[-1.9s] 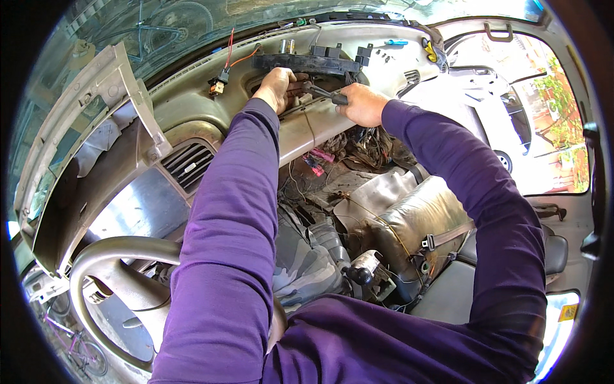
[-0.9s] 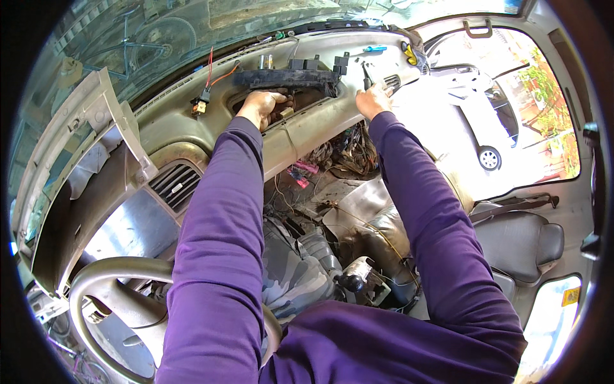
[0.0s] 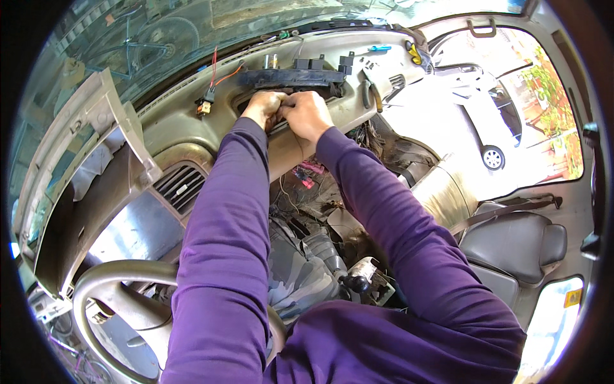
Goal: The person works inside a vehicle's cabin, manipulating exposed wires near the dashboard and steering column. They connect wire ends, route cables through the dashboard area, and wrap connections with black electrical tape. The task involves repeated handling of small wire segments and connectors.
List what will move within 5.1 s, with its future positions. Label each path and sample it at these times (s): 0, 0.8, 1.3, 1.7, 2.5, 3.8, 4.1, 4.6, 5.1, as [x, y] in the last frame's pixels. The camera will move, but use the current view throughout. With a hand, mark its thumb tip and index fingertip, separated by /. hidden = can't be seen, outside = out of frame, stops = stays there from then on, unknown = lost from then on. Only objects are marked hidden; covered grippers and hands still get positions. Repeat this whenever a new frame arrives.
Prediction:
dark-handled pliers: [369, 89] [374, 88] [363, 111] [324, 99] [322, 103] [321, 101] [324, 103] stops
left hand: [288, 97]/[291, 100] [295, 92]/[295, 95] [297, 95]/[298, 95] [296, 95]/[300, 95] [311, 96]/[296, 97] [312, 95]/[292, 102] [310, 94]/[292, 101] [299, 93]/[306, 89] [301, 87]/[303, 90]
right hand: [289, 106]/[292, 105] [361, 99]/[377, 98] [363, 122]/[366, 127] [336, 121]/[348, 108] [328, 116]/[337, 111] [324, 110]/[334, 110] [324, 112]/[333, 111] [336, 123]/[345, 115] [335, 125]/[344, 116]

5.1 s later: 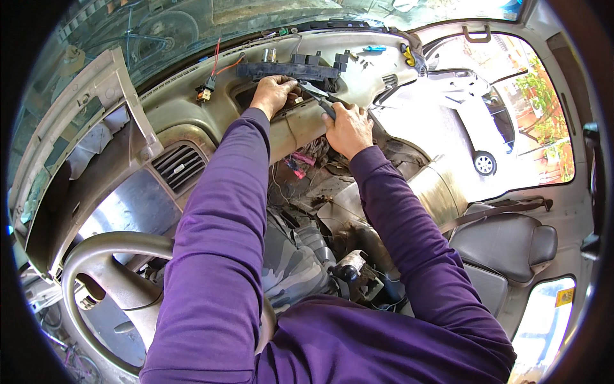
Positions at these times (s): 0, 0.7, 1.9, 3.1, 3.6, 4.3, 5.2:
left hand: [295, 81]/[297, 85] [292, 80]/[286, 71] [296, 89]/[296, 85] [311, 88]/[292, 90] [298, 85]/[297, 80] [300, 89]/[297, 83] [312, 89]/[298, 90]

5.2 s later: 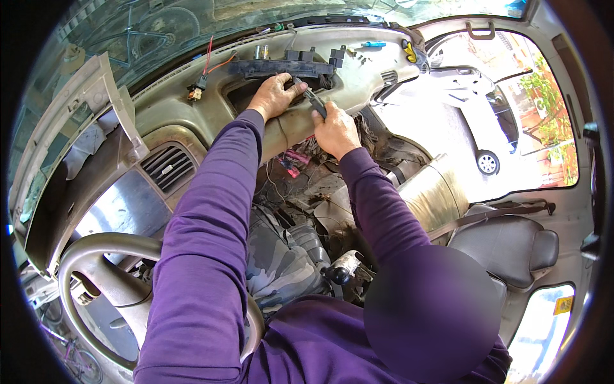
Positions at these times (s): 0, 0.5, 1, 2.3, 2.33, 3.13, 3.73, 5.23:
dark-handled pliers: [314, 100] [330, 93] [347, 77] hidden hidden [336, 79] stops
relay with red and orange wires: [200, 86] [200, 86] [200, 86] [206, 90] [206, 90] [237, 94] [240, 83] [232, 85]
long thin wire: [284, 133] [286, 133] [290, 134] [295, 136] [296, 138] [290, 129] stops
left hand: [306, 85]/[292, 87] [296, 80]/[291, 79] [297, 86]/[297, 82] [299, 87]/[297, 84] [299, 86]/[297, 84] [289, 85]/[289, 83] [286, 82]/[285, 76] [284, 79]/[285, 79]
right hand: [314, 113]/[325, 115] [327, 106]/[340, 105] [341, 98]/[357, 90] [241, 50]/[240, 45] [239, 53]/[241, 48] [284, 70]/[282, 67] [292, 80]/[291, 76] [287, 75]/[287, 79]

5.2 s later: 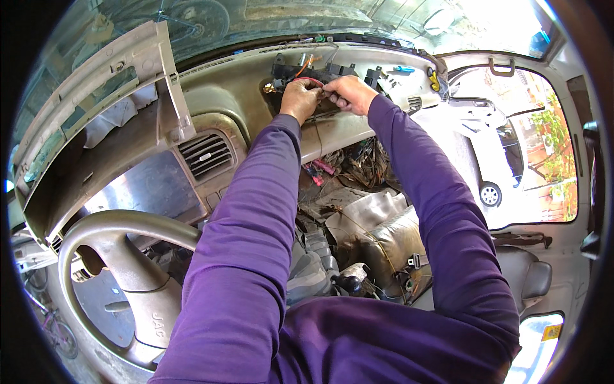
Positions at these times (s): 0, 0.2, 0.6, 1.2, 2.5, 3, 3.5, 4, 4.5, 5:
right hand: [328, 87]/[327, 91] [334, 84]/[335, 84] [332, 90]/[332, 89] [326, 62]/[323, 48] [330, 94]/[328, 90] [331, 90]/[330, 90] [332, 93]/[330, 96] [333, 93]/[331, 91] [341, 96]/[334, 88] [329, 91]/[330, 98]

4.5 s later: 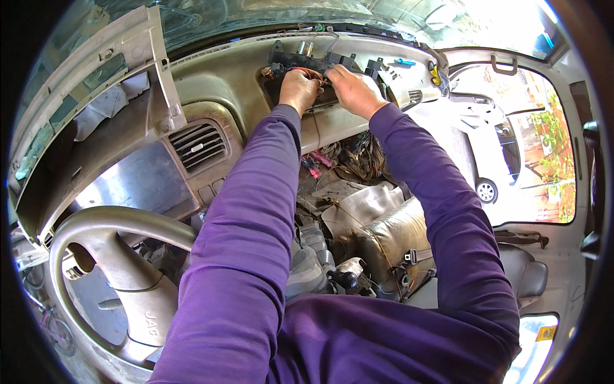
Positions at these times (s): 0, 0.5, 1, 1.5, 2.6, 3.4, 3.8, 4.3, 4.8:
relay with red and orange wires: [275, 70] [276, 70] [279, 69] [279, 67] [325, 53] stops
left hand: [321, 83]/[323, 82] [322, 81]/[322, 83] [321, 81]/[323, 84] [315, 70]/[319, 64] [312, 36]/[302, 45] [65, 152]/[56, 139] [75, 162]/[71, 139] [70, 175]/[65, 155] [67, 176]/[63, 157]
right hand: [338, 86]/[331, 78] [326, 81]/[327, 88] [330, 85]/[331, 84] [278, 73]/[289, 61] [287, 205]/[285, 201] [193, 231]/[191, 220] [179, 245]/[174, 236] [181, 256]/[168, 237] [182, 257]/[170, 241]

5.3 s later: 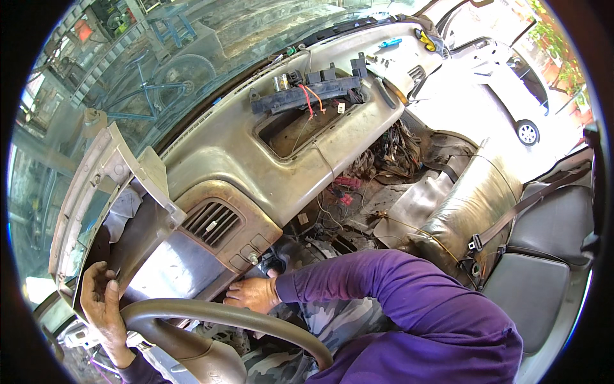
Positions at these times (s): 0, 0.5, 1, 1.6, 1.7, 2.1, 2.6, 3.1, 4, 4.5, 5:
black electrical tape roll: hidden hidden hidden hidden hidden hidden hidden hidden [469, 260] [474, 235] [338, 110]
left hand: [111, 280]/[102, 264] [112, 280]/[101, 263] [112, 279]/[101, 262] [111, 279]/[101, 262] [111, 278]/[101, 262] [110, 279]/[101, 262] [110, 278]/[101, 262] [107, 271]/[101, 257] [65, 254]/[57, 247] [263, 326]/[257, 308] [308, 121]/[292, 112]
right hand: [247, 319]/[229, 307] [245, 319]/[227, 302] [244, 318]/[226, 302] [243, 319]/[225, 301] [244, 318]/[225, 300] [244, 318]/[224, 301] [242, 316]/[226, 299] [230, 316]/[229, 313] [465, 263]/[472, 257] [464, 238]/[470, 232] [338, 118]/[339, 111]

